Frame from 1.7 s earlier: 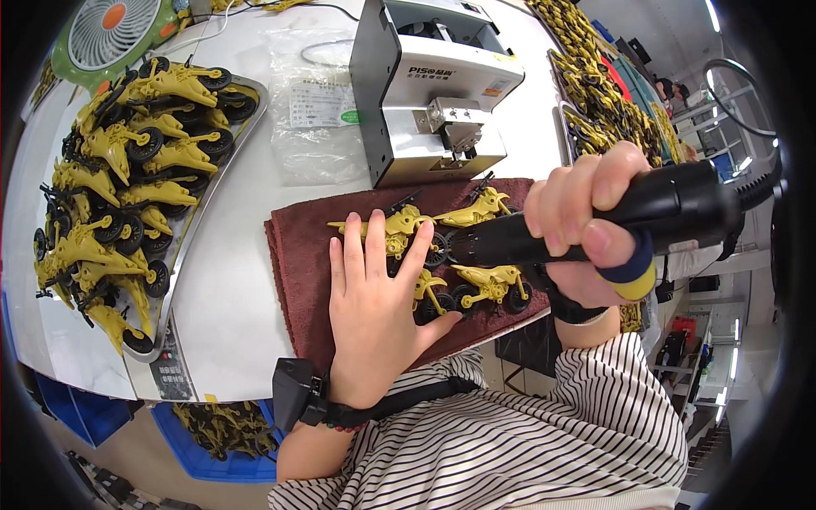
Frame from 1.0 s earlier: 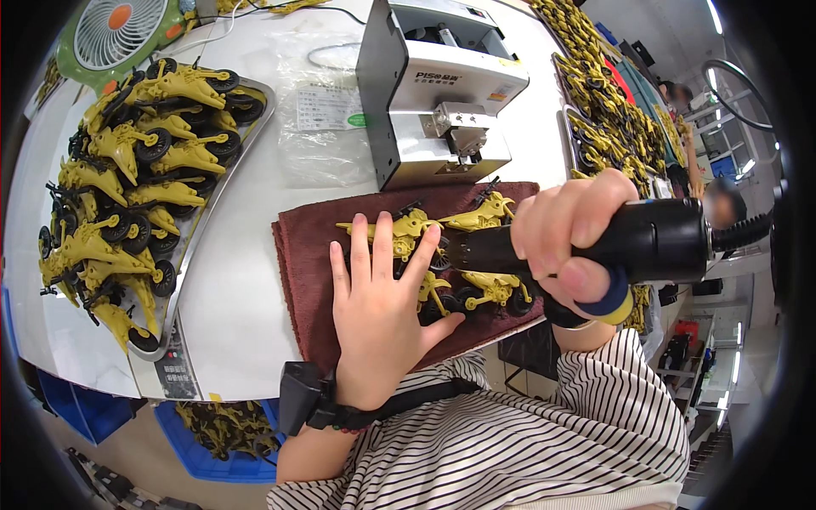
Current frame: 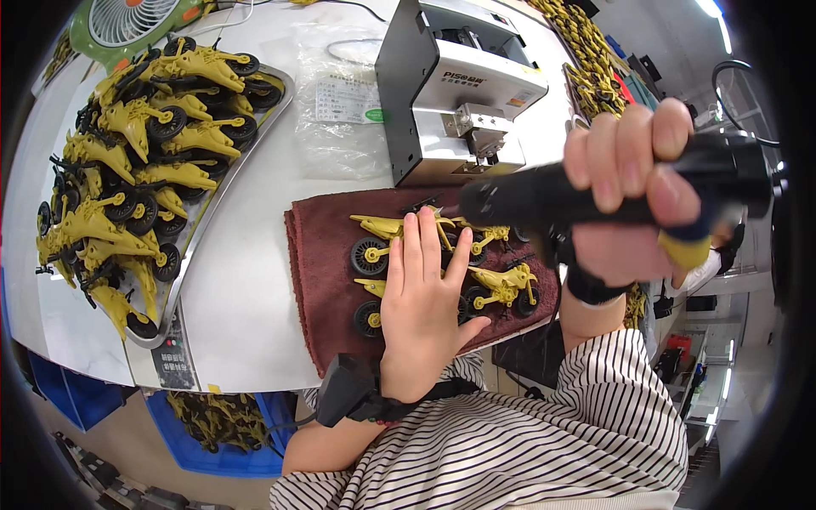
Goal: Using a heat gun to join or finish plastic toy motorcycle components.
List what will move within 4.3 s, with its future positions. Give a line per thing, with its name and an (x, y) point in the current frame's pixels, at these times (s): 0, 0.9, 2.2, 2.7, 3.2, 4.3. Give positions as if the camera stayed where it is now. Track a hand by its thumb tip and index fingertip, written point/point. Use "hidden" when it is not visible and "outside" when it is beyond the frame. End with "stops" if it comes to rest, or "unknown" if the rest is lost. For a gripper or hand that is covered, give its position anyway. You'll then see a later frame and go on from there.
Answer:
black electric screwdriver: (606, 185) (519, 208) (508, 134) (500, 124) (481, 118) (622, 303)
yellow toy motorcycle: (405, 231) (405, 231) (405, 231) (405, 231) (405, 231) (386, 230)
yellow toy motorcycle: (376, 296) (376, 296) (376, 296) (376, 296) (376, 296) (408, 299)
left hand: (485, 319)/(467, 235) (483, 320)/(460, 253) (482, 317)/(459, 258) (485, 314)/(459, 259) (483, 314)/(450, 275) (418, 325)/(409, 263)
right hand: (665, 193)/(671, 146) (400, 254)/(458, 184) (459, 151)/(481, 78) (436, 140)/(454, 89) (392, 145)/(416, 90) (656, 297)/(656, 287)

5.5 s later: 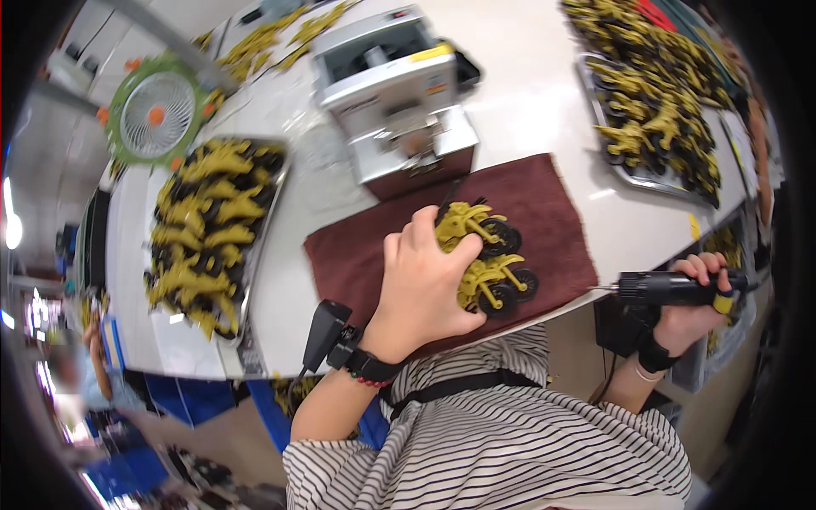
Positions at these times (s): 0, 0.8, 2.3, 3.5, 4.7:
black electric screwdriver: (676, 287) (661, 233) (642, 249) (646, 266) (675, 286)
yellow toy motorcycle: hidden hidden hidden (365, 316) (501, 275)
yellow toy motorcycle: hidden hidden hidden (279, 339) (367, 298)
yellow toy motorcycle: hidden hidden hidden (263, 234) (390, 238)
yellow toy motorcycle: hidden hidden hidden (221, 174) (431, 199)
yellow toy motorcycle: hidden hidden hidden (359, 232) (483, 218)
left hand: (473, 307)/(472, 246) (331, 429)/(296, 414) (175, 331)/(175, 325) (310, 349)/(294, 290) (487, 307)/(514, 271)
right hand: (719, 274)/(720, 259) (708, 209)/(707, 201) (689, 222)/(686, 206) (697, 246)/(695, 229) (723, 286)/(725, 266)

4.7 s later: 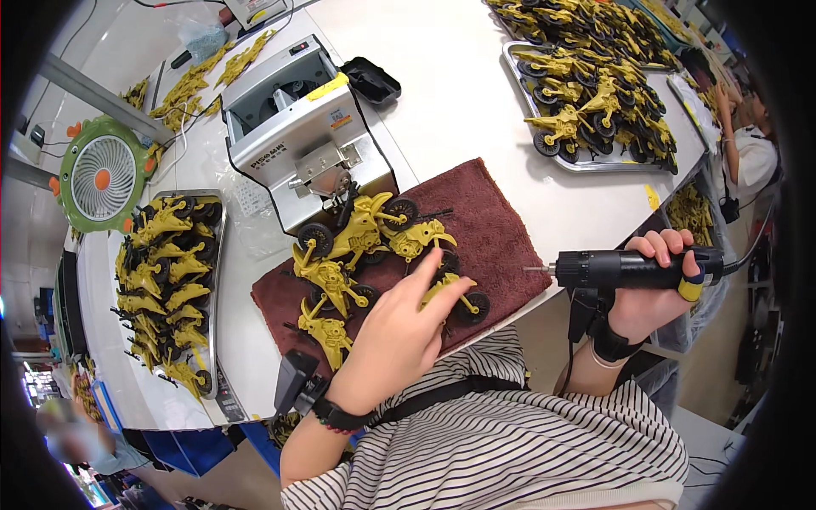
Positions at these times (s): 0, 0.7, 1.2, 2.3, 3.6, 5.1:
black electric screwdriver: (635, 268) (619, 253) (618, 209) (298, 154) (441, 371) (509, 136)
yellow toy motorcycle: (444, 293) (427, 311) (427, 311) (423, 305) (428, 305) (434, 303)
yellow toy motorcycle: (326, 277) (254, 277) (262, 286) stops
yellow toy motorcycle: (362, 227) (362, 227) (371, 224) (334, 273) stops
left hand: (436, 326)/(456, 287) (282, 292)/(233, 247) (380, 270)/(373, 232) (430, 328)/(407, 300) (428, 330)/(413, 299) (434, 332)/(423, 301)
right hand: (689, 260)/(689, 237) (681, 237)/(678, 212) (716, 197)/(706, 148) (248, 139)/(255, 101) (430, 413)/(451, 397) unknown

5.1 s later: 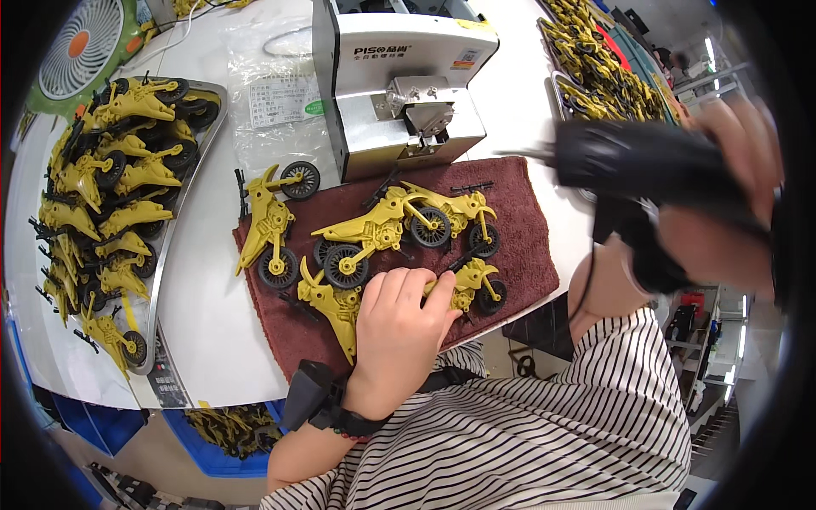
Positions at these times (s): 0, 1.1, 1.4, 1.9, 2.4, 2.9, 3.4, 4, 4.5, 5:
black electric screwdriver: (669, 166) (607, 283) (601, 281) (581, 87) (570, 77) (644, 304) (620, 326) (673, 297) (582, 93) (586, 321)

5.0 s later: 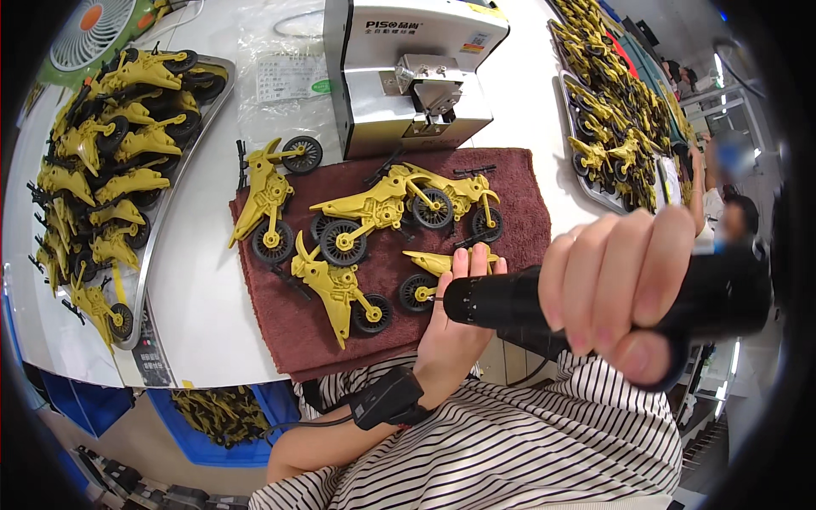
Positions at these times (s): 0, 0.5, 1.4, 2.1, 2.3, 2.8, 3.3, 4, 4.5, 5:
black electric screwdriver: (606, 297) (585, 325) (604, 65) (583, 228) (587, 236) (641, 109) (632, 139) (603, 308) (554, 366) (664, 125)
yellow toy motorcycle: (453, 268) (462, 268) (460, 267) (447, 265) (447, 264) (245, 407) hidden hidden hidden hidden
yellow toy motorcycle: (333, 288) (333, 288) (333, 288) (333, 288) (333, 288) (333, 288) (333, 288) (407, 290) (407, 288) (417, 288)
left hand: (483, 296)/(493, 259) (499, 297)/(506, 259) (486, 302)/(503, 265) (487, 306)/(494, 272) (488, 305)/(494, 273) (272, 414)/(249, 392) (363, 355)/(329, 309) (403, 317)/(394, 278) (405, 317)/(400, 279) (409, 314)/(403, 279)
right hand: (609, 365)/(658, 300) (542, 377)/(585, 336) (654, 42)/(649, 16) (534, 268)/(575, 202) (531, 274)/(573, 210) (682, 96)/(679, 62) (656, 133)/(661, 90) (619, 371)/(656, 310) (509, 428)/(552, 408) unknown

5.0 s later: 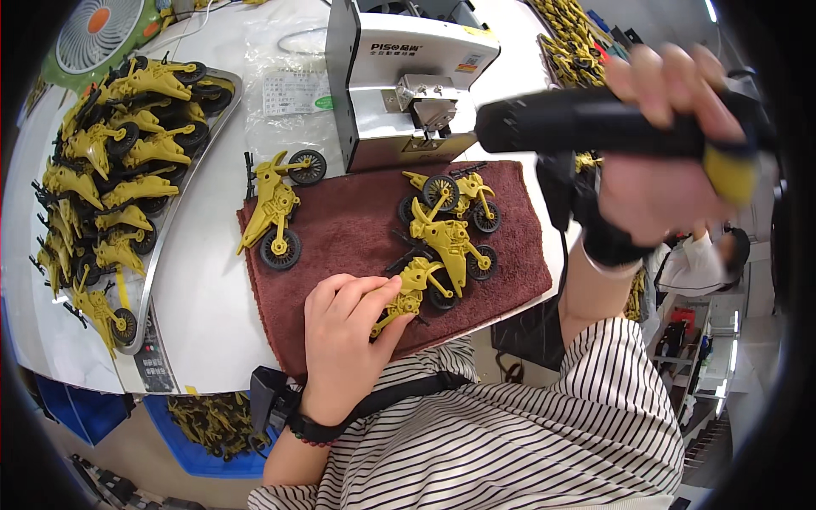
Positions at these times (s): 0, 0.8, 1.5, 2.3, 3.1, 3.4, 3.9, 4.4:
black electric screwdriver: (618, 124) (562, 78) (548, 253) (570, 85) (541, 295) (531, 319) (546, 288) (588, 90)
yellow toy motorcycle: (405, 292) hidden hidden (362, 296) (359, 286) (358, 286) (362, 281) (362, 278)
right hand: (708, 140)/(707, 92) (586, 49)/(588, 22) (518, 299)/(551, 236) (604, 55)/(597, 29) (539, 350)/(576, 296) (503, 372)/(545, 329) (550, 357)/(581, 302) (654, 70)/(646, 39)

